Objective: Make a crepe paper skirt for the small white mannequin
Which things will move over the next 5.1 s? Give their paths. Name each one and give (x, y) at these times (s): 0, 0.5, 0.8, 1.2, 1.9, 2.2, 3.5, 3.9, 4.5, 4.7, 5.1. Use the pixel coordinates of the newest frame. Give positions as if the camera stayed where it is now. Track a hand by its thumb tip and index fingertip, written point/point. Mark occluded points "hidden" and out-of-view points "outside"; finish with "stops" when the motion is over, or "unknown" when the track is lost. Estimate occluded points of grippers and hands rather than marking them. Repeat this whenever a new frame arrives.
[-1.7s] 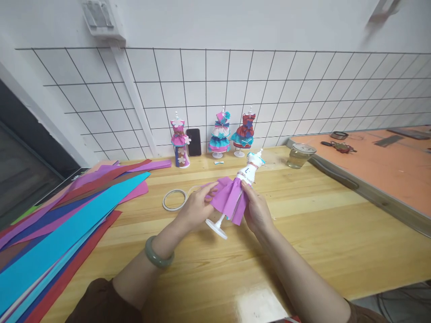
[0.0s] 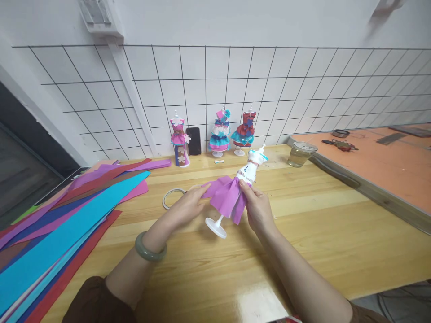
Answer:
small white mannequin with purple crepe paper skirt: (235, 190) (245, 182) (241, 184) (238, 185) (239, 185) (238, 186) (237, 188) stops
left hand: (205, 201)/(215, 185) (225, 204)/(227, 205) (219, 202)/(220, 202) (213, 196)/(215, 199) (216, 197)/(219, 198) (219, 193)/(220, 194) (218, 196)/(216, 202) stops
right hand: (241, 183)/(236, 184) (254, 178)/(249, 179) (248, 180)/(243, 182) (244, 182)/(240, 185) (246, 182)/(243, 184) (243, 182)/(241, 185) (239, 183)/(236, 184) stops

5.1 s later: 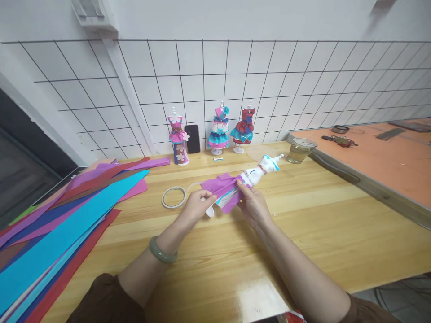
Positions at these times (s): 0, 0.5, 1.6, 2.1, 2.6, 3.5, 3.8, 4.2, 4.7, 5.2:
small white mannequin with purple crepe paper skirt: (235, 186) (235, 186) (236, 184) (237, 184) (239, 184) (236, 185) (235, 186) (234, 188) (231, 190) (227, 197)
left hand: (219, 196)/(216, 201) (219, 197)/(216, 202) (219, 195)/(214, 196) (217, 199)/(215, 197) (221, 201)/(221, 203) (217, 196)/(214, 193) (216, 196)/(214, 194) (218, 200)/(216, 202) (218, 211)/(217, 210) (215, 200)/(210, 205)
right hand: (238, 181)/(236, 181) (241, 179)/(237, 180) (243, 179)/(236, 181) (242, 179)/(236, 181) (243, 179)/(240, 178) (242, 179)/(236, 180) (243, 178)/(235, 180) (245, 176)/(235, 179) (239, 179)/(231, 180) (231, 182)/(223, 186)

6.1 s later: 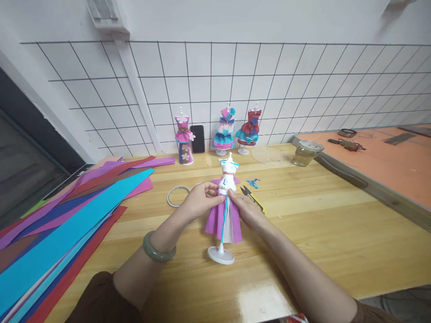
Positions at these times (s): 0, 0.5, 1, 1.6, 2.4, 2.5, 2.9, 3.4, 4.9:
left hand: (228, 199)/(223, 192) (228, 201)/(226, 192) (227, 200)/(224, 197) (224, 200)/(227, 203) (225, 201)/(228, 204) (227, 201)/(227, 206) (228, 202)/(226, 206) (230, 203)/(227, 207) (228, 196)/(227, 202)

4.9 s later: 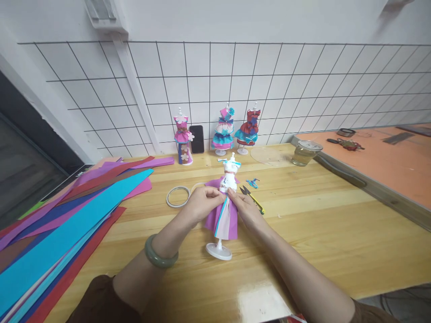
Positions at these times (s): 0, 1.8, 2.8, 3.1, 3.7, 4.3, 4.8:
small white mannequin with purple crepe paper skirt: (226, 205) (223, 207) (198, 186) (196, 185) (192, 194) stops
yellow and black thread snips: (252, 198) (252, 198) (248, 197) (247, 194) (211, 227) (208, 225) (209, 224)
left hand: (228, 196)/(226, 202) (225, 198)/(216, 190) (197, 174)/(202, 173) (195, 173)/(199, 171) (193, 184)/(198, 182) stops
right hand: (228, 190)/(224, 204) (227, 191)/(217, 202) (251, 203)/(248, 199) (253, 199)/(248, 197) (213, 227)/(217, 236) (206, 223)/(219, 238) (206, 219)/(214, 236)

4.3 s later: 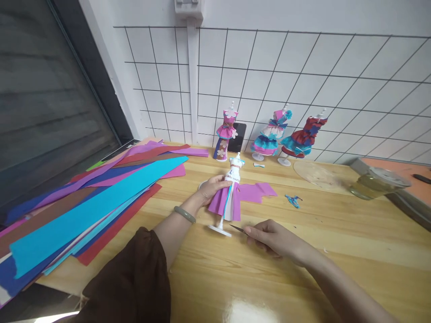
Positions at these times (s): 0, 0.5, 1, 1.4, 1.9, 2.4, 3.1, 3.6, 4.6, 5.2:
right hand: (243, 227)/(251, 248) (243, 224)/(245, 243) (244, 224)/(245, 244) (242, 223)/(244, 241) stops

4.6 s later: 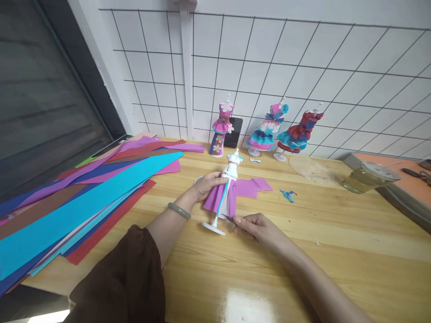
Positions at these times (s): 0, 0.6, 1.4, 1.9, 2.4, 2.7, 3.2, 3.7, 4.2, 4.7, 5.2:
small white mannequin with purple crepe paper skirt: (224, 190) (224, 191) (225, 191) (225, 192) (226, 192) (226, 193) (226, 193) (225, 190) (223, 187) (211, 177) (211, 175)
yellow and black thread snips: (234, 222) (233, 222) (236, 223) (233, 223) (232, 223) (231, 224) (231, 225) (251, 226) (251, 209) (259, 213) (259, 213)
left hand: (229, 180)/(232, 178) (229, 181)/(233, 178) (228, 180)/(232, 180) (229, 182)/(233, 180) (229, 182)/(234, 180) (230, 183)/(235, 181) (230, 183)/(234, 181) (228, 181)/(232, 180) (225, 177)/(230, 176) (213, 166)/(219, 167) (211, 165)/(219, 166)
right hand: (235, 219)/(235, 236) (233, 221)/(236, 237) (236, 220)/(237, 237) (233, 218)/(233, 236) (231, 218)/(233, 236) (230, 220)/(232, 237) (231, 223)/(234, 240) (255, 223)/(251, 239) (247, 211)/(247, 209) (230, 223)/(223, 215) (231, 222)/(224, 218)

